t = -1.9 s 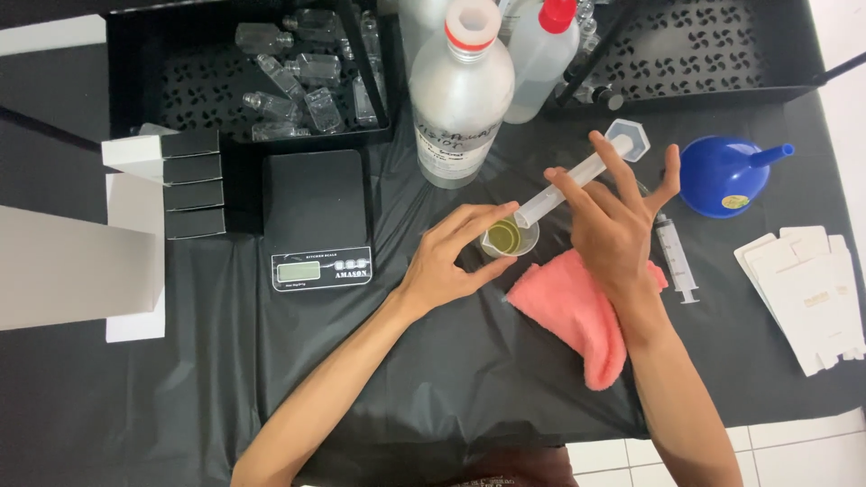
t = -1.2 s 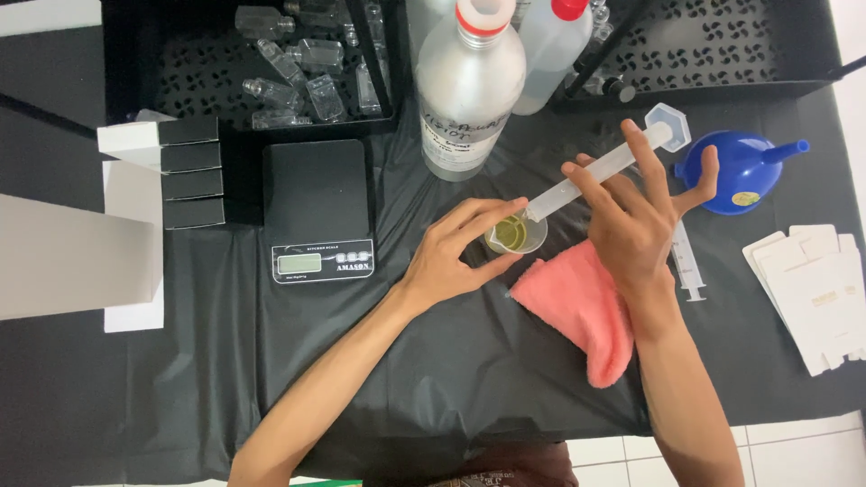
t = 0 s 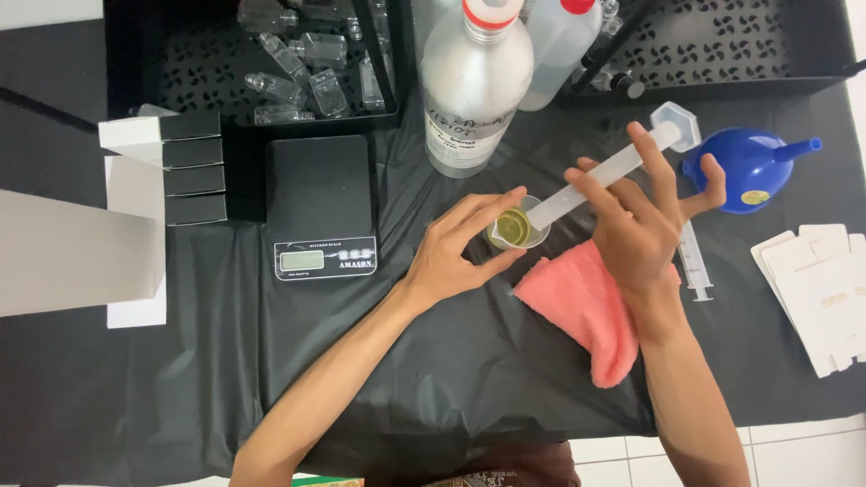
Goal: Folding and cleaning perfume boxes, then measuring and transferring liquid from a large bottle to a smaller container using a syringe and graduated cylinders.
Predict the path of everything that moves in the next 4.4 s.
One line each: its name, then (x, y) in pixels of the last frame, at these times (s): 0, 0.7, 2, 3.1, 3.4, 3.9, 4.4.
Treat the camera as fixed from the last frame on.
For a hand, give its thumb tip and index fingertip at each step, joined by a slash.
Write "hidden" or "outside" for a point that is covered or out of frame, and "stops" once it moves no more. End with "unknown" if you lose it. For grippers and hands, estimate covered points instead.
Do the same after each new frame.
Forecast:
clear plastic graduated cylinder: (609, 170) (615, 169) (611, 167) (640, 97) stops
small clear measuring beaker: (518, 225) (518, 224) (516, 224) (516, 216) (512, 209) stops
small glass bottle with black cap: (616, 82) (616, 82) (616, 82) (616, 82) (616, 82) (616, 82) (639, 64)
left hand: (524, 247)/(520, 193) (526, 248)/(522, 193) (526, 250)/(515, 183) (524, 241)/(516, 186) (521, 236)/(508, 181) (519, 242)/(510, 185) (517, 235)/(486, 229)
right hand: (599, 154)/(568, 177) (599, 151)/(579, 170) (585, 186)/(630, 142) (607, 153)/(673, 86) (609, 169)/(640, 120) (627, 165)/(632, 144) (645, 78)/(659, 60)

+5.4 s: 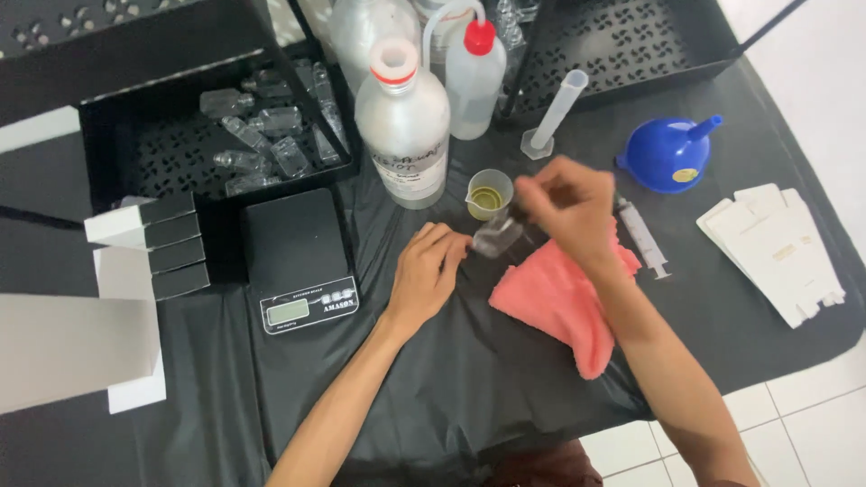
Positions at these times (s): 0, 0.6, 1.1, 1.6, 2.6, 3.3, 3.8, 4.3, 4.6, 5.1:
small glass bottle with black cap: (498, 234) (469, 249) (467, 250) (462, 256) (448, 259) (457, 258) (456, 263) (456, 284) (464, 256) (464, 254)
left hand: (464, 241)/(474, 251) (473, 251)/(461, 262) (482, 257)/(465, 257) (481, 261)/(466, 255) (471, 261)/(460, 259) (473, 263)/(482, 276) (474, 261)/(485, 270) (477, 264)/(486, 290) (488, 266)/(493, 268) (485, 259)/(484, 254)
right hand: (522, 177)/(532, 190) (489, 227)/(488, 224) (494, 238)/(497, 210) (476, 257)/(471, 242) (463, 253)/(458, 241) (485, 261)/(473, 217) (472, 264)/(468, 249) (506, 276)/(515, 273) (494, 260)/(494, 235) (478, 250)/(472, 231)

